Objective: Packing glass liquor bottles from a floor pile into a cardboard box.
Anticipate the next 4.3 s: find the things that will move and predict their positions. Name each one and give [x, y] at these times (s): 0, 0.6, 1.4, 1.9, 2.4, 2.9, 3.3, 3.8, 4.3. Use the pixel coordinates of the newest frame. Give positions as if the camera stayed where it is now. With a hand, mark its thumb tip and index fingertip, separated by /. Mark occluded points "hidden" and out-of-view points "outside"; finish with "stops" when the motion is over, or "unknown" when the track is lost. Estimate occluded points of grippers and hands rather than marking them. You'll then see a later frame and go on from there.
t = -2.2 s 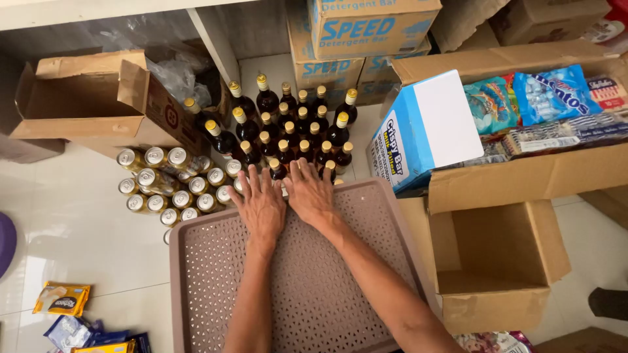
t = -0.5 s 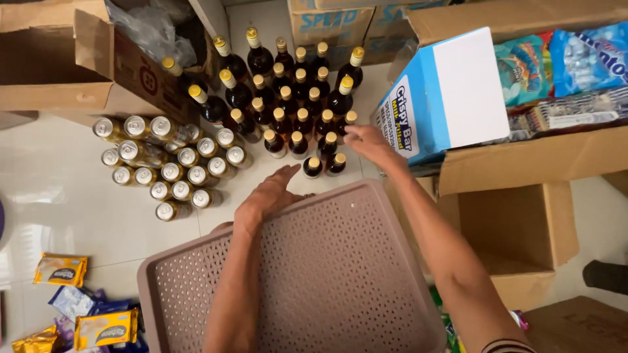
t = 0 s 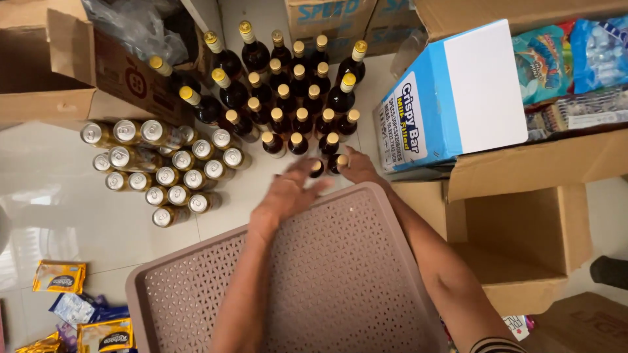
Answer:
small amber liquor bottle with gold cap: [339, 164] [345, 153] [349, 151] [352, 149] [354, 148] [366, 147] [404, 148] [373, 158] [485, 176]
blue and white Crispy Bar box: [449, 98] [449, 98] [449, 98] [449, 98] [449, 98] [449, 98] [449, 98] [453, 110] [463, 110]
left hand: [331, 182]/[315, 157] [337, 186]/[335, 190] [324, 168]/[321, 145] [333, 175]/[329, 146] [338, 180]/[334, 151] [345, 184]/[333, 147] [361, 170]/[344, 134] [348, 168]/[326, 139] [411, 177]/[396, 143]
right hand: [340, 168]/[348, 145] [338, 167]/[344, 151] [331, 165]/[338, 156] [335, 161]/[339, 158] [337, 154]/[342, 153] [354, 138]/[358, 140] [339, 139]/[343, 140] [414, 175]/[406, 158] [429, 160]/[430, 146]

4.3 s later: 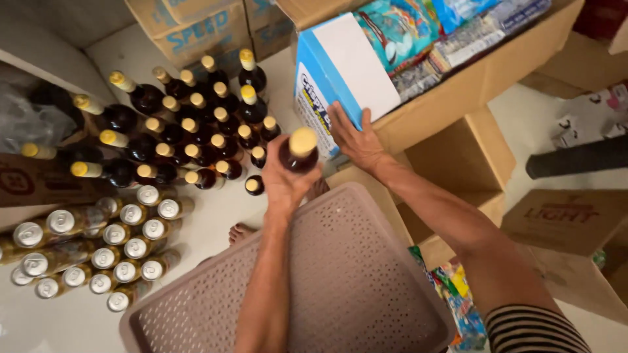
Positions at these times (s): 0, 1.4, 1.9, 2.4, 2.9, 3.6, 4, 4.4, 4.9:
small amber liquor bottle with gold cap: [298, 154] [342, 141] [329, 139] [325, 138] [385, 134] [424, 173] [411, 187] [392, 200] [370, 211]
blue and white Crispy Bar box: [343, 80] [339, 37] [359, 41] stops
open plain cardboard box: [442, 176] [442, 176] [442, 176] [442, 176] [442, 176] [429, 174] [427, 179] [426, 183] [423, 184]
left hand: [320, 163]/[291, 138] [355, 152]/[331, 122] [346, 150]/[321, 123] [352, 152]/[320, 127] [397, 161]/[354, 115] [391, 209]/[395, 201] [391, 210]/[395, 211] [383, 213]/[396, 209] [378, 212]/[386, 214]
right hand: [341, 137]/[337, 124] [330, 101]/[324, 83] [370, 130]/[365, 105] [340, 166]/[338, 113] [376, 158]/[385, 115] [411, 194]/[419, 170] [409, 205]/[409, 179] [387, 211]/[383, 190] [365, 215]/[365, 200]

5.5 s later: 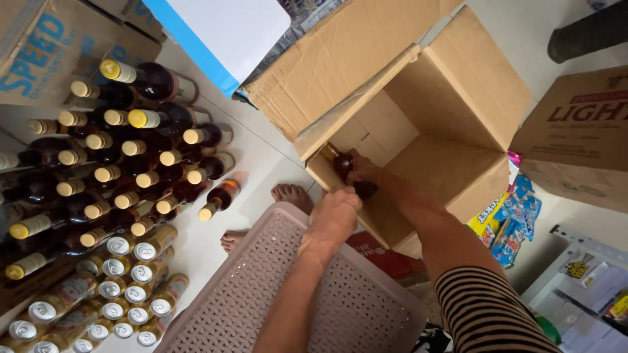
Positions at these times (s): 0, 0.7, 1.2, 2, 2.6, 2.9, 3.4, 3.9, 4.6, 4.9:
small amber liquor bottle with gold cap: [348, 170] [348, 171] [344, 170] [340, 163] [336, 158] [335, 156] [349, 169] [352, 175] hidden hidden
left hand: [347, 214]/[357, 208] [348, 215]/[356, 211] [353, 214]/[360, 209] [350, 209]/[357, 202] [341, 204]/[351, 199] [347, 200]/[358, 195] [336, 189]/[353, 174] [336, 182]/[347, 170] [316, 198]/[320, 193] [262, 196]/[261, 191]
right hand: [349, 179]/[348, 155] [351, 181]/[344, 159] [350, 181]/[344, 157] [356, 200]/[352, 175] [338, 171]/[335, 149] [337, 159]/[334, 142] [343, 163]/[350, 153] [345, 166]/[346, 153] [368, 188]/[363, 178] [344, 205]/[346, 200]

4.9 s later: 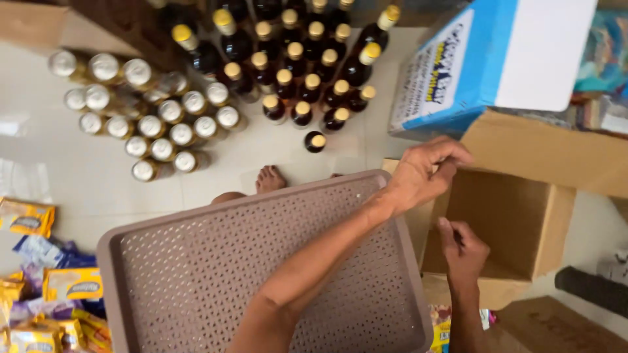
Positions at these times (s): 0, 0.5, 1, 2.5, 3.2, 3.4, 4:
small amber liquor bottle with gold cap: [315, 142] [315, 142] [315, 142] hidden hidden [322, 131] [337, 118]
mauve perforated plastic tray: [267, 284] [262, 267] [255, 285] [282, 266] stops
left hand: [449, 165]/[467, 160] [324, 113]/[330, 106] [286, 88]/[283, 67] [298, 102]/[290, 83] [303, 123]/[296, 93] [313, 133]/[298, 94] [332, 138]/[321, 100]
right hand: [440, 224]/[442, 223] [367, 184]/[370, 178] [344, 182]/[346, 171] [296, 126]/[294, 118] [317, 148]/[300, 128] [330, 143]/[323, 140] [337, 131]/[328, 118]

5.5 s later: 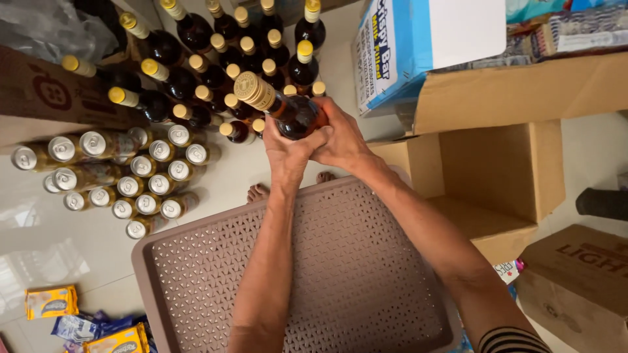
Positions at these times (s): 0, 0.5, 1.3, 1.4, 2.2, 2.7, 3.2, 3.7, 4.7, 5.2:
small amber liquor bottle with gold cap: [291, 114] [308, 112] [466, 144] [471, 156] [446, 178] [435, 174] [419, 170] stops
left hand: [327, 130]/[300, 103] [345, 134]/[324, 106] [368, 153]/[357, 110] [368, 155]/[357, 112] [386, 158]/[377, 115] [411, 175]/[410, 135] [413, 169]/[412, 129] [419, 170]/[420, 128] [406, 164]/[403, 128] [396, 169]/[393, 138]
right hand: [302, 150]/[312, 102] [317, 150]/[328, 94] [447, 173]/[470, 133] [453, 182]/[472, 146] [440, 187]/[444, 163] [428, 181]/[426, 158] [414, 173]/[413, 151] [412, 173]/[417, 150] [475, 220]/[466, 225] [445, 323]/[436, 328]

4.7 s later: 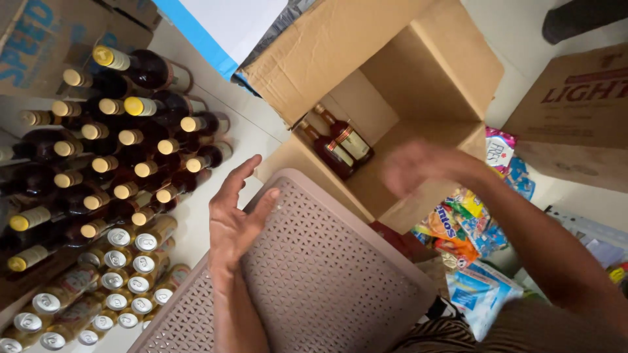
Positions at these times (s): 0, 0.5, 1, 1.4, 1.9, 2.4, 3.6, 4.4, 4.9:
small amber liquor bottle with gold cap: [210, 157] [210, 157] [210, 157] [210, 157] [210, 157] [210, 157] [196, 193] [191, 211] [172, 204]
left hand: [279, 192]/[257, 157] [280, 195]/[262, 163] [267, 203]/[254, 176] [260, 205]/[252, 177] [267, 207]/[257, 177] [251, 232]/[243, 204] [151, 238]/[142, 222] [189, 231]/[157, 205] [209, 221]/[135, 204]
right hand: [401, 182]/[397, 188] [442, 263]/[439, 269] [402, 267]/[393, 260] [388, 267]/[381, 259] [386, 260]/[380, 253] [400, 274]/[400, 269] [189, 213]/[165, 199] [186, 223]/[183, 214] [116, 242]/[120, 217]

